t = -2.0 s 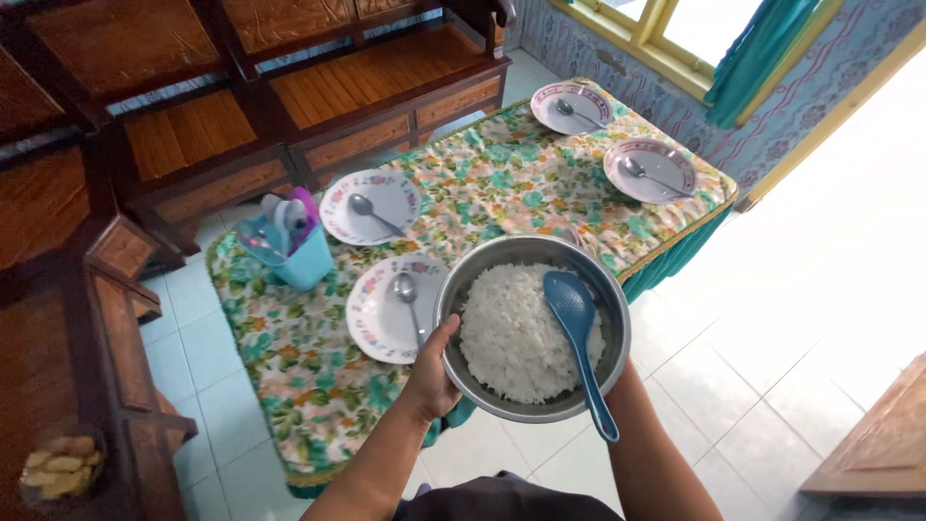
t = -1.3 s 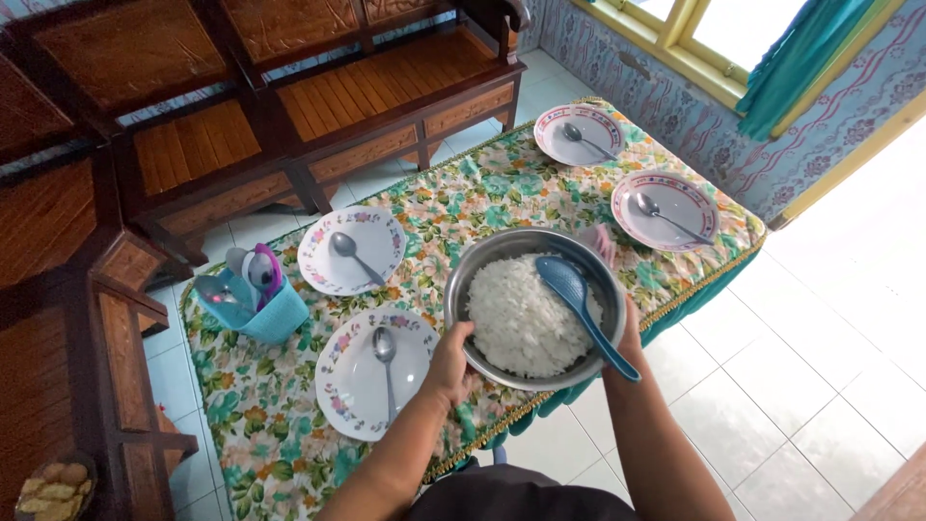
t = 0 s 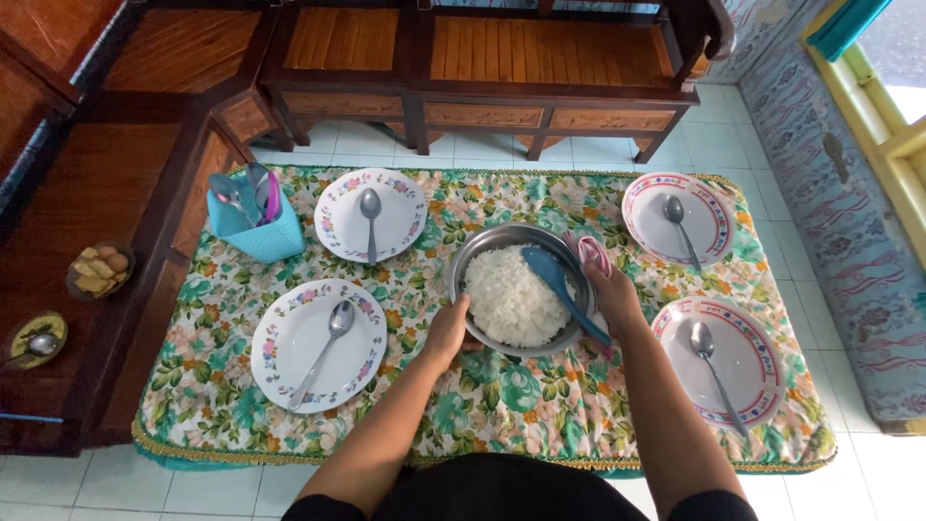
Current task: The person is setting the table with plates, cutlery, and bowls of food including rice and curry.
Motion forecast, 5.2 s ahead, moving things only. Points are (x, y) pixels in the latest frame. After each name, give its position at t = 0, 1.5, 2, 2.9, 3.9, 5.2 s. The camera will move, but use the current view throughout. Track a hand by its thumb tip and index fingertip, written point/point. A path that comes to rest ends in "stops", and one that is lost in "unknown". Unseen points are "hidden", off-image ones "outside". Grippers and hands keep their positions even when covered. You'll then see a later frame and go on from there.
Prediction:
metal bowl of rice: (521, 289) (515, 272) (515, 271) (506, 260) (537, 212) (532, 213)
blue rice paddle: (558, 285) (508, 236) (509, 236) (522, 232) (568, 208) (564, 196)
pink checked cloth: (592, 260) (577, 316) (533, 379) (564, 375) stops
left hand: (463, 297)/(475, 308) (488, 322)/(497, 336) (476, 307)/(480, 303) (468, 305)/(454, 280) (487, 236)/(475, 207) (495, 246)/(494, 253)
right hand: (589, 265)/(581, 265) (584, 293)/(580, 289) (548, 342)/(543, 334) (548, 294)/(544, 295) (536, 255)/(535, 248) (577, 239)/(575, 220)

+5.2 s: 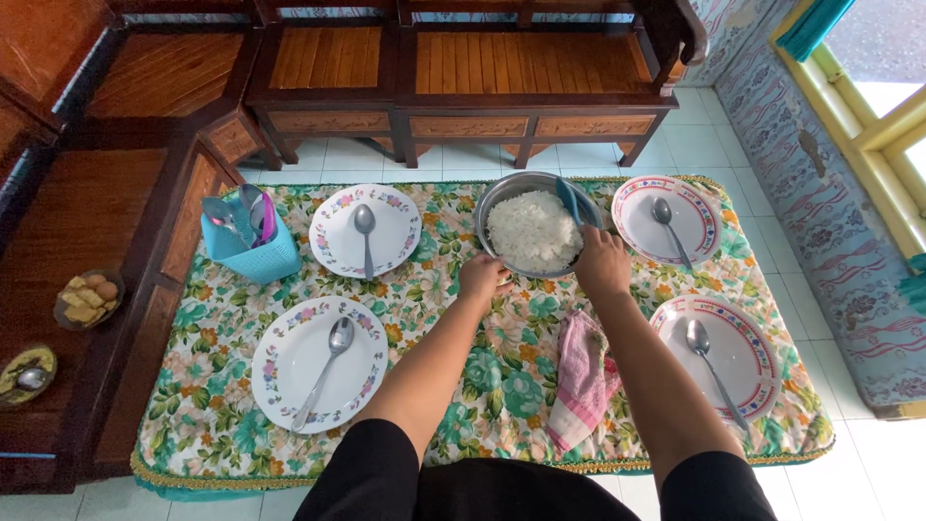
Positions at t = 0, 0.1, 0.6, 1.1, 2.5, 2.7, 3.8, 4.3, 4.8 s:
metal bowl of rice: (538, 224) (534, 227) (528, 234) (520, 241) stops
blue rice paddle: (572, 207) (573, 209) (534, 229) (543, 220) (516, 218) (540, 216) (547, 243) (566, 239) (542, 230)
left hand: (502, 258)/(501, 265) (499, 261)/(499, 267) (492, 268)/(482, 268) (506, 293)/(475, 259) (503, 291)/(460, 241) stops
right hand: (586, 249)/(583, 231) (588, 245)/(584, 229) (550, 249)/(549, 236) (567, 234)/(565, 229) (535, 230)/(534, 218) (560, 234)/(561, 223) (564, 269)/(568, 261) (591, 256)/(591, 249) (573, 251)/(573, 241)

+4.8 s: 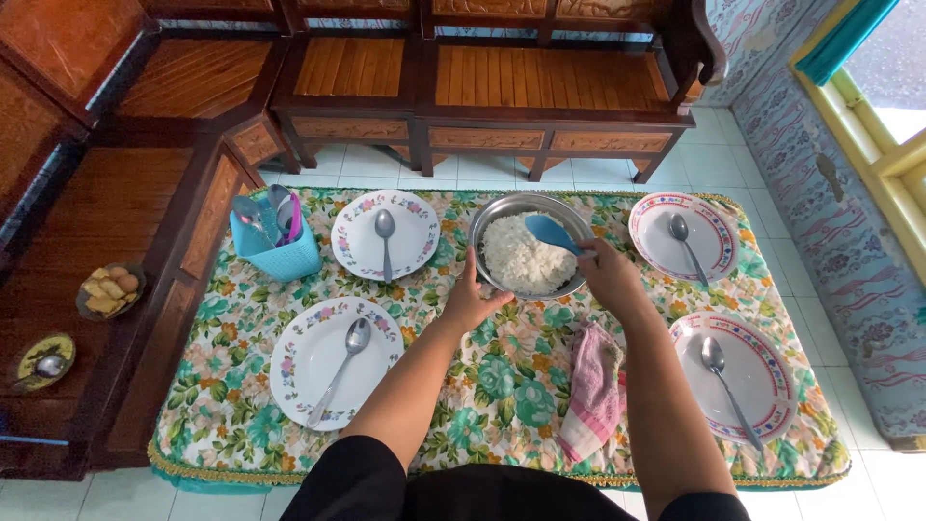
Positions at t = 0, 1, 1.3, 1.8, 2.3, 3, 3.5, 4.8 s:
blue rice paddle: (554, 234) (506, 242) (490, 245) (516, 266) (564, 214) (553, 221) (564, 232) (564, 232)
left hand: (512, 295)/(468, 244) (512, 295)/(468, 245) (512, 295)/(467, 243) (510, 295)/(467, 245) (510, 291)/(468, 243) (509, 290)/(468, 241) (496, 325)/(471, 290) (356, 374)/(344, 340)
right hand: (584, 257)/(584, 247) (542, 256)/(524, 243) (518, 255)/(514, 250) (560, 270)/(536, 266) (596, 244)/(588, 225) (588, 251)/(574, 230) (537, 346)/(512, 324) (466, 369)/(479, 343)

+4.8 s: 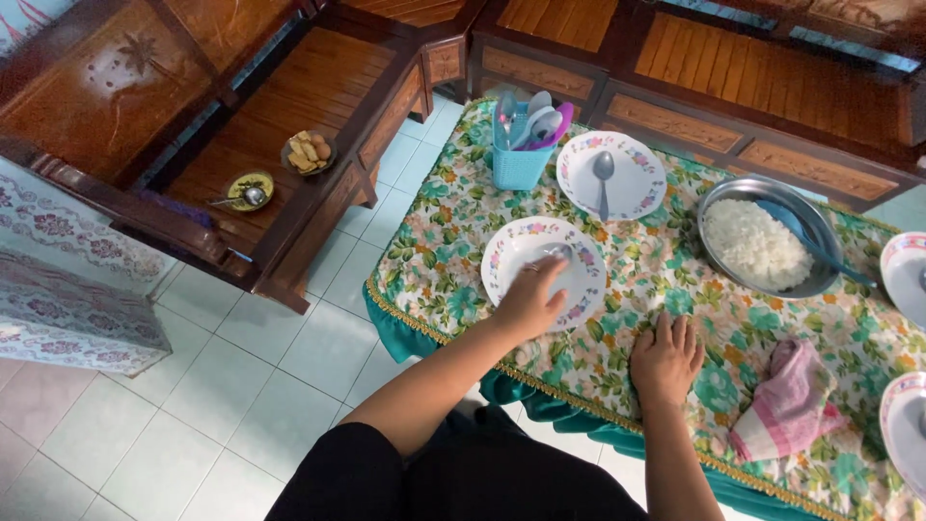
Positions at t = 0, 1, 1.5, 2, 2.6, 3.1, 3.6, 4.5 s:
glass bowl of curry with ladle: (250, 191) (250, 191) (250, 191) (250, 191) (250, 191) (286, 196) (288, 194) (243, 119)
left hand: (566, 292)/(566, 258) (409, 232)/(401, 207) (316, 209)/(313, 201) (268, 156)/(271, 157) (250, 141)/(254, 156) (263, 162)/(250, 178) (273, 164)/(277, 186) (198, 85)/(228, 114)
right hand: (649, 330)/(666, 312) (468, 215)/(462, 204) (354, 182)/(348, 180) (291, 122)/(285, 126) (310, 168)/(308, 175) (314, 178)/(322, 196) (307, 169)/(312, 190) (271, 93)/(279, 117)

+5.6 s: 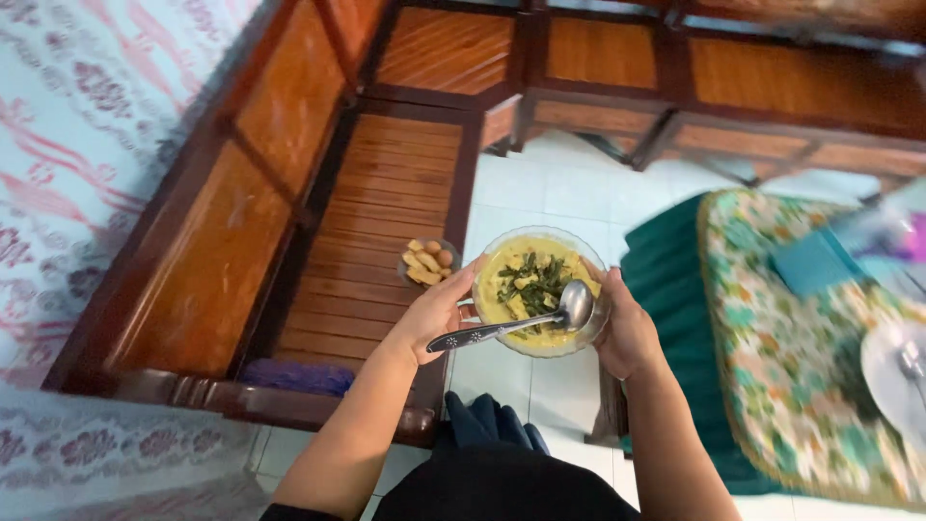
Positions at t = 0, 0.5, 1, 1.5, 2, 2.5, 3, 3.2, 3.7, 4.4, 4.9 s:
glass bowl of curry with ladle: (540, 291) (668, 429) outside outside outside outside outside outside outside outside outside
left hand: (469, 272)/(490, 258) (595, 358)/(621, 352) (824, 497)/(842, 488) outside outside outside outside outside outside outside outside
right hand: (614, 271)/(576, 263) (769, 447)/(714, 404) outside outside outside outside outside outside outside outside outside

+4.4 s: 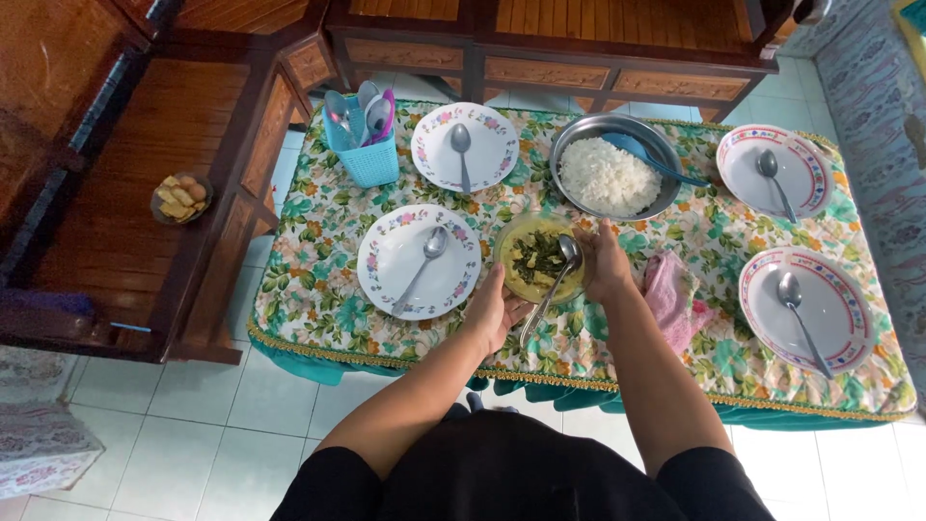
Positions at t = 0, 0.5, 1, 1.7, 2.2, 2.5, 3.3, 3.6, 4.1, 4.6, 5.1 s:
left hand: (498, 265)/(517, 269) (495, 267)/(512, 268) (506, 275)/(512, 257) (495, 291)/(501, 297) (380, 232)/(363, 215) (383, 240)/(373, 226) (384, 224)/(370, 203) (482, 234)/(473, 207) (490, 280)/(476, 253) (358, 315)/(350, 292) (278, 300)/(280, 283)
right hand: (606, 220)/(571, 230) (608, 220)/(571, 226) (613, 229)/(579, 226) (617, 256)/(593, 248) (599, 267)/(585, 257) (594, 267)/(581, 255) (586, 271)/(579, 255) (584, 272)/(578, 261) (596, 277)/(599, 264) (409, 262)/(404, 241) (313, 241)/(311, 232)

